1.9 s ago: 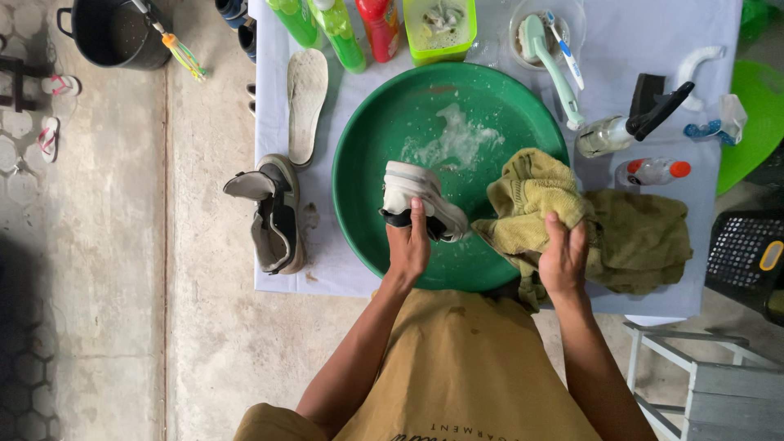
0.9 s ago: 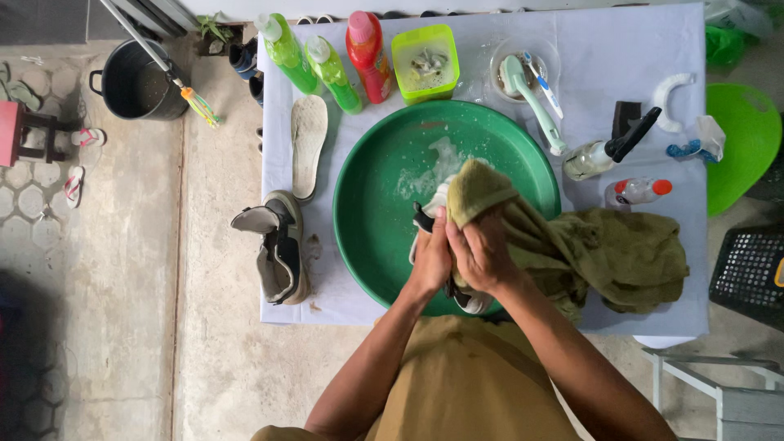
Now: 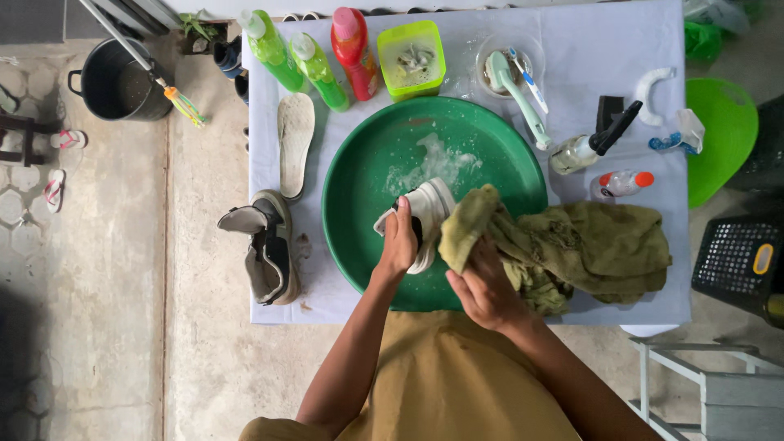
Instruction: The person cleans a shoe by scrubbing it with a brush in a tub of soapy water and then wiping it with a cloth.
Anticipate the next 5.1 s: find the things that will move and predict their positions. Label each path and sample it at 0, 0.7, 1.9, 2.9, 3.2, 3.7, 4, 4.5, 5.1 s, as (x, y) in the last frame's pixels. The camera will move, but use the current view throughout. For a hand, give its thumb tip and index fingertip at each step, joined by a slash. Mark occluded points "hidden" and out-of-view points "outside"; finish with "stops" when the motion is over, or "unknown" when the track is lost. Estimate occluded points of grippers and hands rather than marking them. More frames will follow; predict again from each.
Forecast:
black and white sneaker: (420, 220) (411, 238) (461, 264) (427, 224) (447, 250) (465, 223) (481, 221) (491, 218) (433, 204)
olive green towel: (554, 247) (568, 257) (559, 253) (558, 258) (566, 252) (575, 252) (584, 250) (584, 250) (556, 241)
left hand: (402, 198)/(418, 216) (482, 235)/(455, 243) (469, 221)/(451, 252) (458, 218)/(441, 238) (486, 252)/(462, 264) (488, 298)/(462, 292) (469, 297)/(454, 274) (456, 257)/(427, 225) (415, 209)/(426, 215)
right hand: (451, 272)/(448, 247) (471, 193)/(460, 201) (473, 223)/(454, 226) (469, 225)/(456, 204) (469, 196)/(452, 207) (491, 218)/(474, 218) (515, 219)/(497, 209) (519, 216)/(501, 204) (523, 211)/(502, 192)

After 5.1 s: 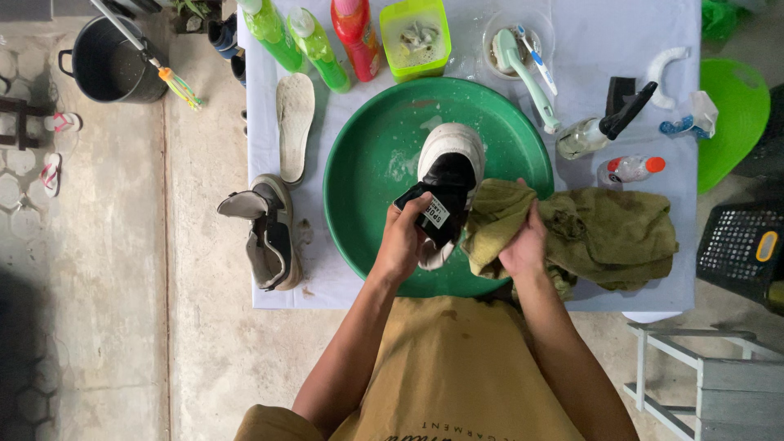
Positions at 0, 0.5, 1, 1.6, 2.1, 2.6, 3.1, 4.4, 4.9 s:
black and white sneaker: (445, 192) (459, 160) (455, 175) (448, 167) (459, 177) (450, 187) (459, 177) (419, 206) (413, 204)
olive green towel: (570, 233) (566, 232) (564, 216) (551, 206) (564, 202) (559, 222) (559, 215) (567, 247) (575, 247)
left hand: (426, 196)/(437, 204) (431, 173)/(442, 178) (456, 172)/(460, 180) (430, 173)/(456, 166) (440, 169)/(444, 174) (458, 213)/(436, 179) (441, 207)/(421, 188) (441, 217)/(450, 232) (418, 220)/(439, 219)
right hand: (536, 201)/(516, 180) (556, 204)/(542, 195) (589, 168)/(582, 155) (439, 187)/(443, 165) (589, 169)/(558, 159) (450, 175)/(464, 147) (557, 159)/(529, 157) (459, 216)/(449, 198) (480, 252)/(482, 215)

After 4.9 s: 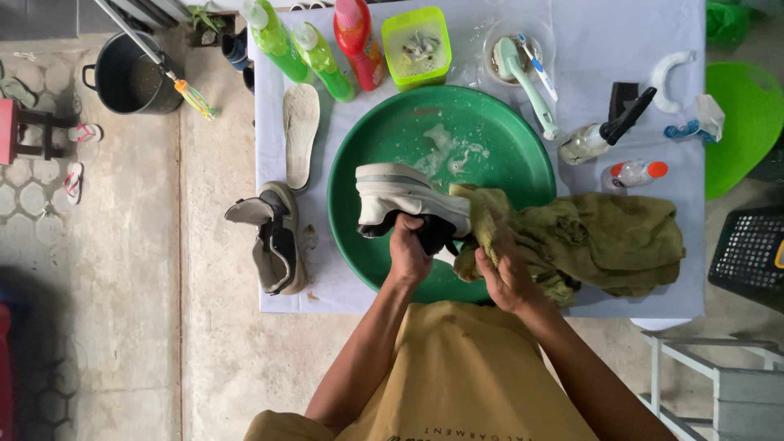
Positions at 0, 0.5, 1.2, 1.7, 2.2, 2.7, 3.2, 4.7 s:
black and white sneaker: (414, 206) (425, 204) (448, 221) (464, 233) (452, 202) (444, 218) (419, 225) (484, 204)
left hand: (420, 221)/(440, 220) (438, 223)/(451, 226) (425, 210)/(431, 209) (449, 218)/(443, 219) (475, 164)/(458, 185) (494, 210)/(473, 216) (465, 178)/(464, 197) (455, 196)/(449, 215)
right hand: (478, 250)/(479, 213) (449, 236)/(445, 193) (522, 231)/(520, 215) (494, 198)/(513, 145) (481, 193)/(510, 164) (531, 171)/(527, 165) (490, 196)/(487, 187) (482, 252)/(505, 222)

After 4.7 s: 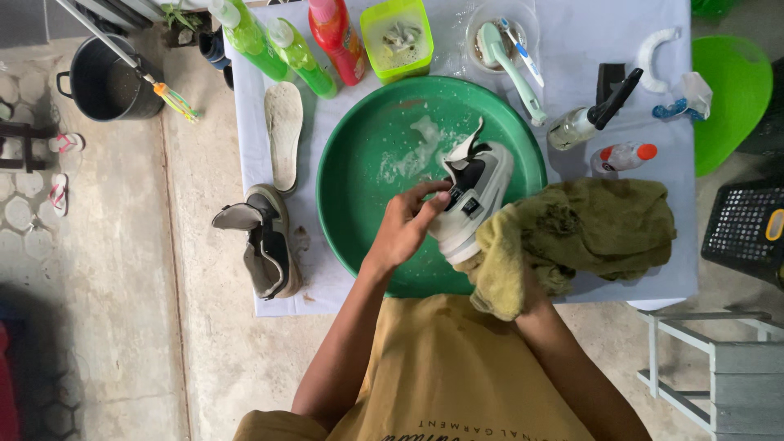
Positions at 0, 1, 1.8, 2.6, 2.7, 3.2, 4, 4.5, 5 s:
black and white sneaker: (473, 202) (469, 217) (466, 229) (475, 209) (480, 207) (462, 208) (458, 216) (436, 220) (433, 239)
left hand: (443, 196)/(438, 216) (487, 250)/(459, 261) (470, 229)/(453, 247) (484, 273)/(472, 261) (479, 263)/(462, 234) (460, 204)/(457, 251) (492, 225)/(478, 219) (487, 243)/(469, 237) (489, 234)/(468, 234)
right hand: (474, 251)/(495, 219) (516, 162)/(511, 171) (517, 167)/(511, 158) (527, 179)/(514, 175) (531, 185)/(524, 182) (520, 227)/(526, 198) (521, 217)/(534, 164) (526, 163)/(521, 170) (530, 171)/(532, 191)

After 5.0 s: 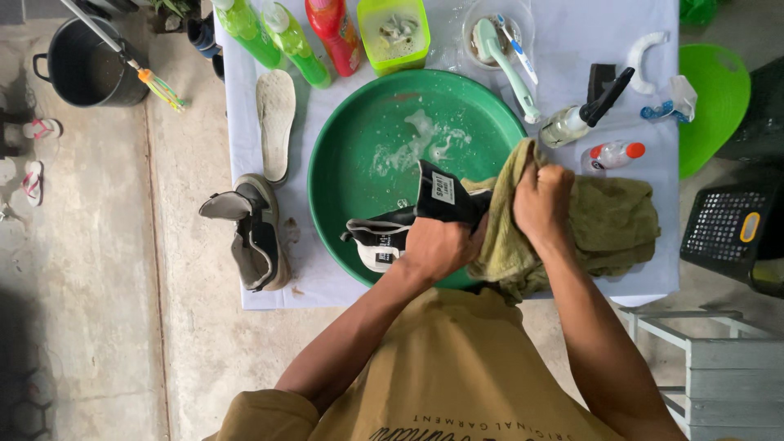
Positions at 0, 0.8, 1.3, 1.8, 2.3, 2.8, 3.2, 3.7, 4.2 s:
black and white sneaker: (435, 220) (444, 209) (429, 206) (442, 215) (448, 216) (425, 196) (433, 223) (444, 233) (440, 233)
olive green towel: (559, 223) (569, 220) (617, 231) (572, 223) (575, 223) (574, 226) (565, 234) (571, 243) (575, 230)
left hand: (491, 217)/(469, 217) (496, 228)/(475, 219) (456, 199)/(435, 217) (491, 218)/(471, 215) (469, 219)/(461, 208) (458, 218)/(456, 211) (438, 223)/(440, 214) (461, 240)/(474, 222) (440, 232)/(441, 228)
right hand: (531, 159)/(532, 180) (540, 151)/(530, 172) (556, 183)/(569, 169) (529, 172)/(523, 159) (508, 217)/(495, 197) (473, 237)/(465, 232) (516, 221)/(500, 220) (483, 227)/(474, 191) (552, 204)/(550, 189)

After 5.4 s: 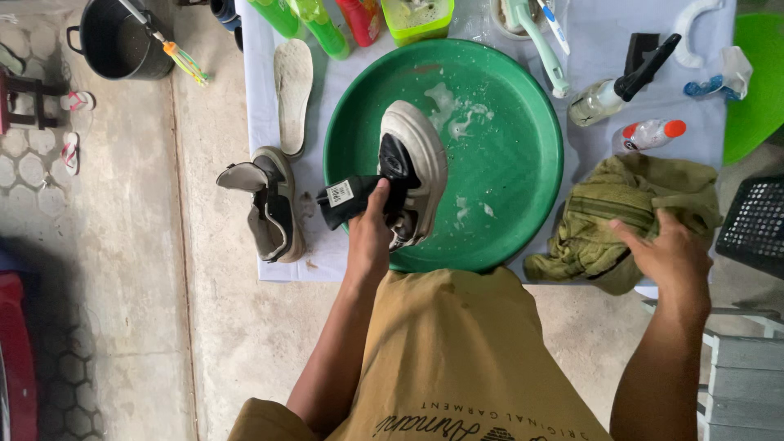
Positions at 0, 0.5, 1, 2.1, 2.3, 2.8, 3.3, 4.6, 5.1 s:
black and white sneaker: (404, 178) (455, 164) (503, 185) (470, 190) (454, 189) (451, 178) (477, 180) (458, 189) (476, 192)
left hand: (379, 184)/(394, 187) (461, 175)/(475, 188) (470, 214)/(457, 189) (432, 197)/(438, 197) (420, 190)/(425, 196) (420, 195)/(428, 190) (452, 198)/(451, 195) (436, 206)/(427, 203) (463, 206)/(459, 182)
right hand: (607, 224)/(658, 201) (476, 199)/(499, 205) (519, 195)/(530, 199) (511, 139)/(520, 128) (477, 196)/(480, 190) (491, 197)/(496, 169) (517, 149)/(505, 152) (489, 198)/(496, 175) (502, 193)/(506, 179)

